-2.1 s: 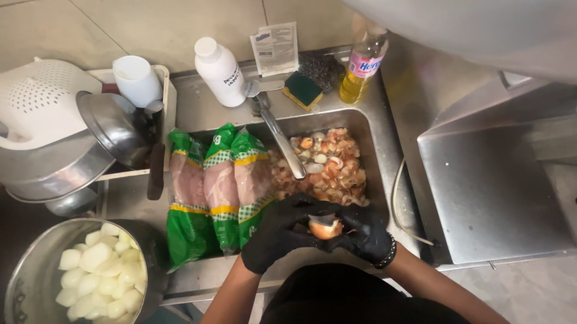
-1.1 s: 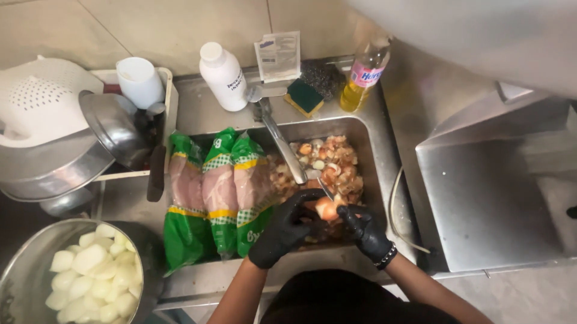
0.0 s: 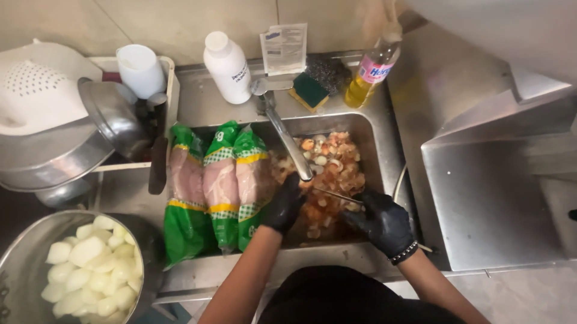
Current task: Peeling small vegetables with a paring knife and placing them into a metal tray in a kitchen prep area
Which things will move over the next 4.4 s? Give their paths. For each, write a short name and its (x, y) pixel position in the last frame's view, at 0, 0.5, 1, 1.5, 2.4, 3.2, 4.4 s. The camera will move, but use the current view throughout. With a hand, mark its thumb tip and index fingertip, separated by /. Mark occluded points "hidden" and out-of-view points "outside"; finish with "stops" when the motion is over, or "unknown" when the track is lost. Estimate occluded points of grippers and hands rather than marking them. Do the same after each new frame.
small onion: (305, 184) (310, 198) (325, 218) (326, 221) (309, 205) (318, 220) (312, 209)
paring knife: (344, 198) (345, 198) (333, 210) (334, 210) (339, 203) (323, 212) (318, 205)
left hand: (300, 182)/(293, 170) (305, 189)/(306, 192) (324, 210)/(320, 207) (329, 212)/(326, 209) (306, 197)/(310, 205) (321, 218)/(316, 208) (319, 217)/(316, 205)
right hand: (347, 215)/(360, 201) (353, 213)/(363, 200) (336, 222)/(343, 212) (332, 226)/(342, 219) (338, 222)/(347, 208) (325, 225)/(337, 216) (323, 217)/(332, 207)

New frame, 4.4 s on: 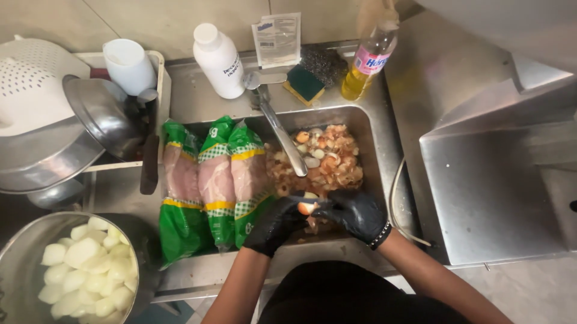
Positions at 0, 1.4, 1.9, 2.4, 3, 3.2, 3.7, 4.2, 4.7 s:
small onion: (307, 204) (280, 194) (297, 193) (312, 209) (313, 210) (309, 198) (314, 203) stops
paring knife: (314, 201) (304, 188) (327, 191) (318, 207) (317, 207) (307, 226) (323, 194) (324, 192) (324, 189)
left hand: (314, 213)/(312, 200) (280, 191)/(275, 188) (295, 189)/(294, 188) (315, 218)/(316, 204) (316, 209)/(312, 197) (307, 204)/(310, 197) (317, 200)/(317, 194) (313, 201)/(315, 196) (309, 200)/(314, 194)
right hand: (318, 213)/(328, 202) (311, 183)/(327, 197) (333, 201)/(339, 194) (316, 220)/(331, 213) (321, 213)/(334, 218) (312, 228)/(327, 228) (317, 214)/(329, 206) (319, 214)/(327, 203) (315, 211)/(328, 205)

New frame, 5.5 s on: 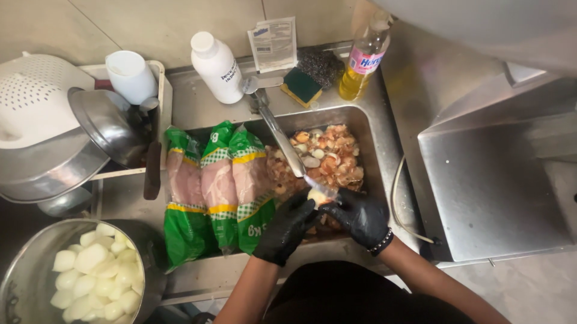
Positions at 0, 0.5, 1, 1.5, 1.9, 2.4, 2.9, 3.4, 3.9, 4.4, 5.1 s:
small onion: (318, 197) (317, 196) (319, 203) (312, 199) (297, 182) (282, 216) (299, 190) (314, 216) (315, 216) (314, 217) (312, 221)
paring knife: (325, 191) (316, 207) (319, 194) (305, 212) (334, 207) (290, 183) (326, 179) (318, 198) (316, 207) (315, 216) (314, 212)
left hand: (314, 198)/(312, 191) (316, 193)/(312, 187) (317, 197)/(310, 190) (311, 187)/(311, 190) (299, 184)/(290, 178) (288, 222)/(280, 208) (299, 193)/(296, 183) (317, 221)/(320, 206) (312, 218)/(311, 205) (306, 220)/(310, 207) (323, 215)/(323, 208)
right hand: (323, 205)/(334, 205) (325, 215)/(330, 210) (319, 213)/(330, 202) (321, 213)/(328, 205) (336, 212)/(345, 205) (298, 189)/(314, 177) (325, 184)/(334, 185) (323, 227)/(332, 212) (316, 229)/(327, 216) (313, 231)/(317, 215) (317, 226)/(324, 218)

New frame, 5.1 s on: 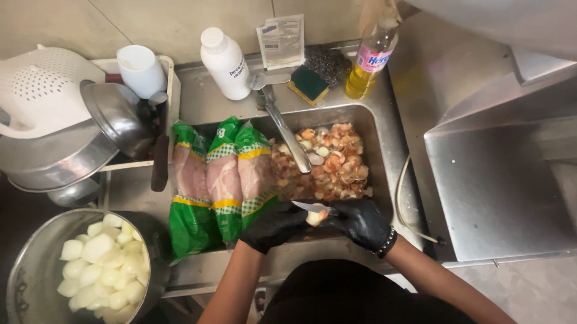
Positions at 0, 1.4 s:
small onion: (316, 216) (298, 176)
paring knife: (317, 208) (356, 180)
left hand: (327, 210)/(327, 204) (311, 170)/(302, 163)
right hand: (321, 222)/(328, 214) (363, 200)/(368, 185)

